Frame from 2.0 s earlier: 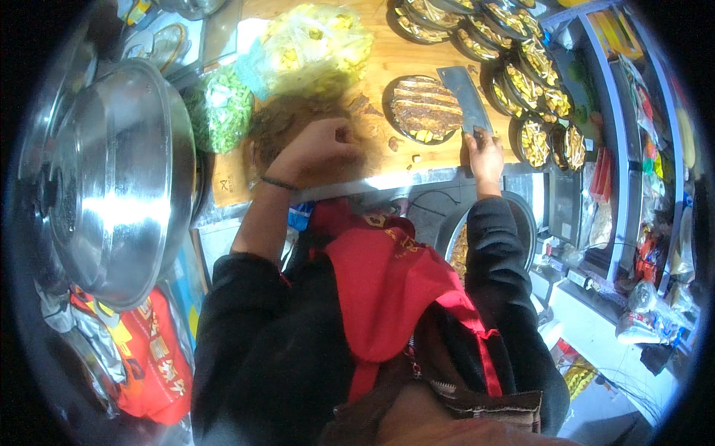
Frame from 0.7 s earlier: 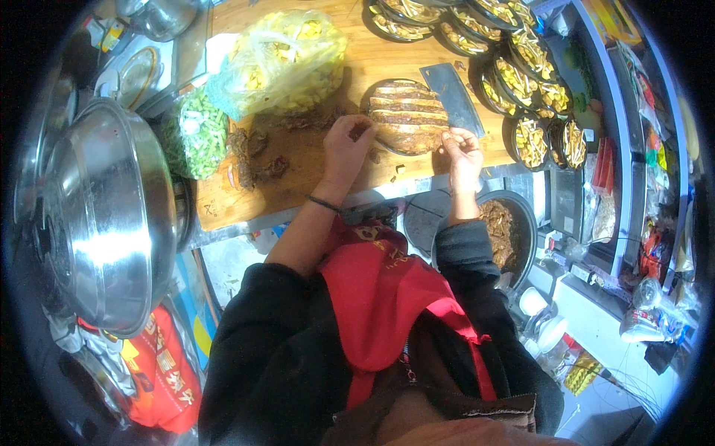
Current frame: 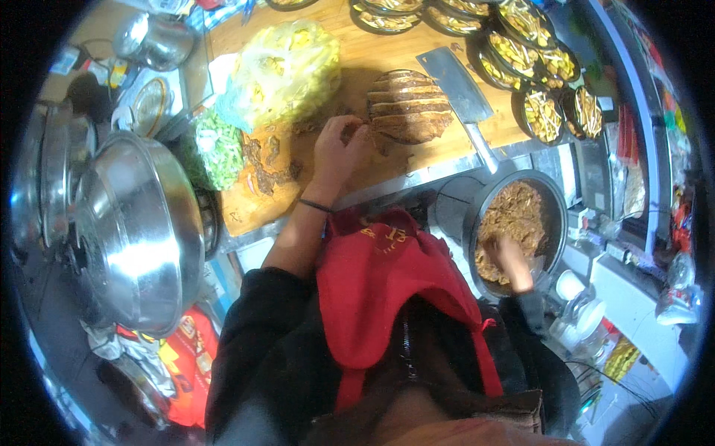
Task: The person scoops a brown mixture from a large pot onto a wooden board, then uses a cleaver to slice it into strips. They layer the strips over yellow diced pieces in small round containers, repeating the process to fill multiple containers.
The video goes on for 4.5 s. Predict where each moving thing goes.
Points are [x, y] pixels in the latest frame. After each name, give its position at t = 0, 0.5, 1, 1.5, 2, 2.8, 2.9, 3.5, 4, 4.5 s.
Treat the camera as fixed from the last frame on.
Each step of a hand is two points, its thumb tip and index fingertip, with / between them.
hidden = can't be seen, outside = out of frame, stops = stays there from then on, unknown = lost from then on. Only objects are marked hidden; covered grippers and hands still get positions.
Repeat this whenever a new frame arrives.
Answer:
left hand: [363, 130]/[356, 123] [371, 127]/[368, 116] [377, 134]/[384, 128] [405, 150]/[411, 145] [421, 153]/[429, 144] [403, 145]/[408, 138] [398, 141]/[401, 133] [384, 129]/[382, 123] [398, 148]/[395, 143] [320, 160]/[313, 150]
right hand: [488, 252]/[488, 248] [456, 270]/[461, 272] [456, 268]/[462, 270] [460, 158]/[459, 156] [440, 131]/[442, 126] [448, 117]/[450, 113] [455, 118]/[457, 114] [440, 119]/[442, 115] [426, 145]/[427, 141] [442, 142]/[443, 137]

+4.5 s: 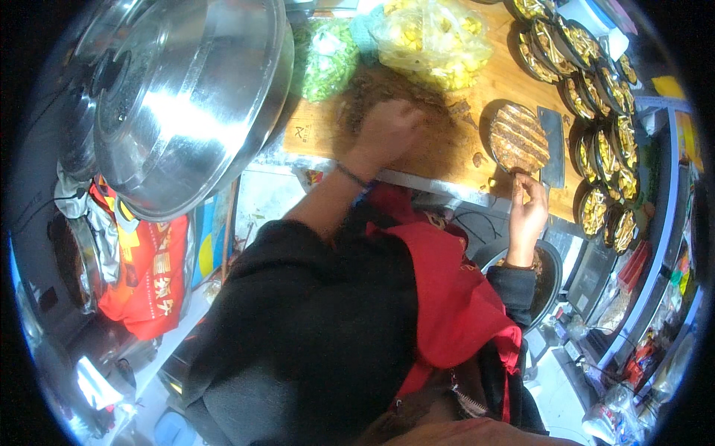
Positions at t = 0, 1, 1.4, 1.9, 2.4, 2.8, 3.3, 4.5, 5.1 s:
small brown meat piece: hidden [485, 161] [493, 165] [505, 162] [504, 162] [505, 162] hidden hidden hidden
short brown meat strip: hidden hidden hidden hidden hidden hidden hidden [486, 153] [514, 167]
left hand: [419, 132]/[418, 120] [473, 155]/[479, 149] [485, 155]/[489, 152] [495, 158]/[492, 152] [492, 152]/[491, 145] [490, 163]/[496, 156] [371, 120]/[375, 104] [479, 152]/[489, 140] [499, 164]/[505, 149]
right hand: [518, 183]/[520, 180] [489, 167]/[491, 151] [500, 170]/[498, 162] [513, 170]/[517, 166] [516, 167]/[521, 165] [513, 169]/[516, 165] [506, 169]/[508, 164] [495, 159]/[498, 148] [528, 178]/[535, 178]

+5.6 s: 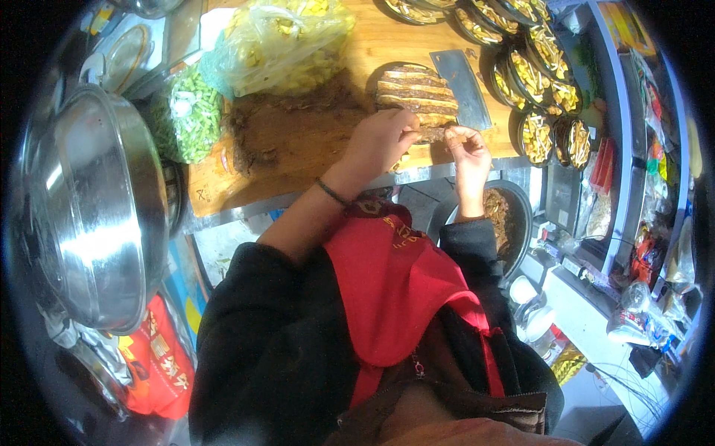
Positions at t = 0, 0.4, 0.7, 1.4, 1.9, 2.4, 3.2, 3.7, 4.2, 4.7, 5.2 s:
small brown meat scrap: hidden hidden hidden hidden hidden hidden [254, 95] [375, 146] [414, 138] stops
left hand: [415, 138]/[412, 129] [411, 136]/[409, 133] [417, 138]/[424, 131] [397, 139]/[402, 132] [377, 145]/[380, 140] [255, 159]/[251, 148] [263, 101]/[257, 97] [378, 148]/[374, 135] [404, 141]/[405, 135] [406, 149]/[407, 142] [405, 147]/[402, 142]
right hand: [448, 134]/[451, 129] [451, 131]/[453, 128] [465, 139]/[467, 130] [434, 138]/[433, 129] [437, 138]/[438, 132] [419, 138]/[419, 131] [363, 155]/[356, 134] [383, 154]/[380, 146] [425, 141]/[426, 136] [421, 148]/[424, 140] [414, 148]/[423, 139]

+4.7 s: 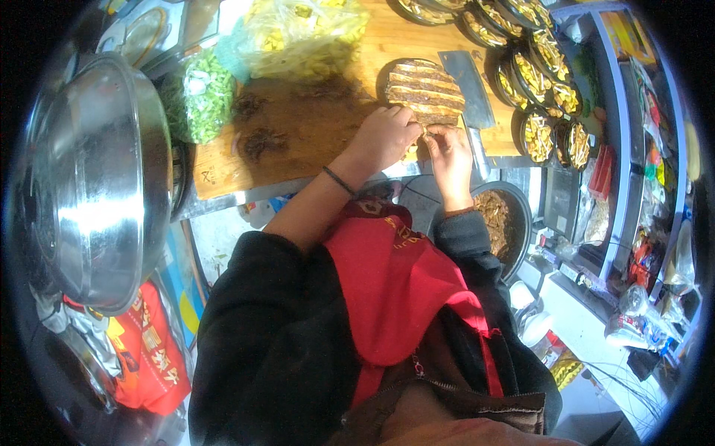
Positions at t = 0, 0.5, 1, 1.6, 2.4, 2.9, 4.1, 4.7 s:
thin brown meat piece: hidden hidden hidden hidden [376, 119] [356, 88] [434, 127] [429, 128]
left hand: [414, 140]/[415, 133] [413, 138]/[410, 133] [398, 127]/[397, 123] [284, 135]/[284, 122] [361, 119]/[365, 114] [357, 104]/[355, 97] [423, 129]/[423, 124] [418, 139]/[417, 134]
right hand: [428, 140]/[431, 133] [421, 139]/[430, 132] [444, 142]/[441, 132] [466, 148]/[462, 133] [375, 135]/[373, 119] [372, 155]/[368, 142] [443, 130]/[446, 126] [441, 138]/[438, 130]

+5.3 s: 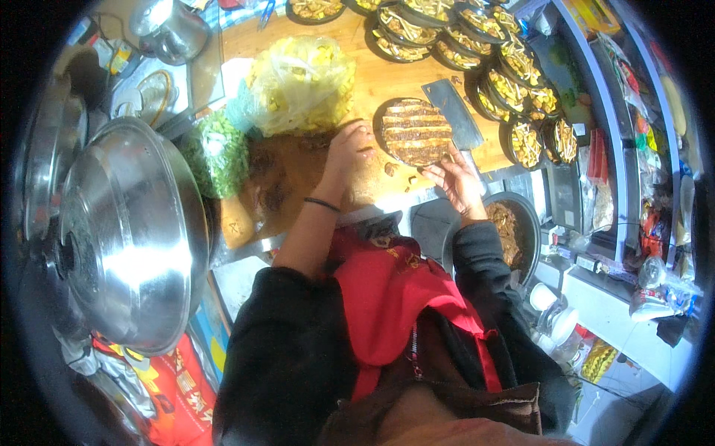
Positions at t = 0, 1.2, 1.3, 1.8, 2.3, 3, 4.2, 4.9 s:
black bowl topped with meat slices: [414, 132] [483, 255] [488, 285] outside outside outside hidden hidden
left hand: [366, 135]/[369, 126] [470, 221]/[477, 213] [487, 250]/[491, 246] [453, 417]/[459, 410] [414, 437]/[418, 433] [410, 439]/[416, 434] [398, 381]/[394, 377] [353, 222]/[362, 214]
right hand: [444, 162]/[445, 143] [483, 300]/[502, 277] [480, 322]/[499, 303] outside outside outside outside [458, 313]/[463, 302]

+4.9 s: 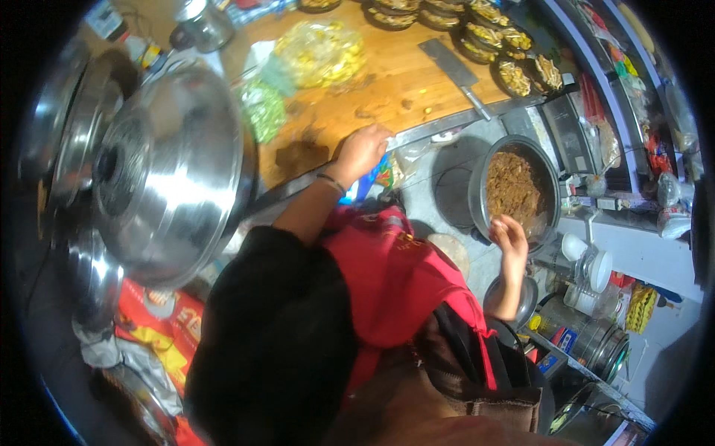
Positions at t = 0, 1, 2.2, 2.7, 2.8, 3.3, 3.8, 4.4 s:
black bowl of yellow diced pieces: [488, 13] outside [417, 74] [404, 76] [403, 77] [406, 79] stops
left hand: [383, 144]/[390, 137] [347, 101]/[344, 97] [373, 94]/[374, 91] [388, 90]/[388, 83] [396, 92]/[397, 87] [390, 81]/[390, 77] [362, 88]/[363, 85] [382, 58]/[379, 54]
right hand: [497, 227]/[500, 218] outside/[450, 4] [444, 94]/[437, 94] [428, 84]/[425, 68] [412, 81]/[404, 66] [423, 94]/[417, 83] [424, 90]/[417, 79] [436, 83]/[431, 71]

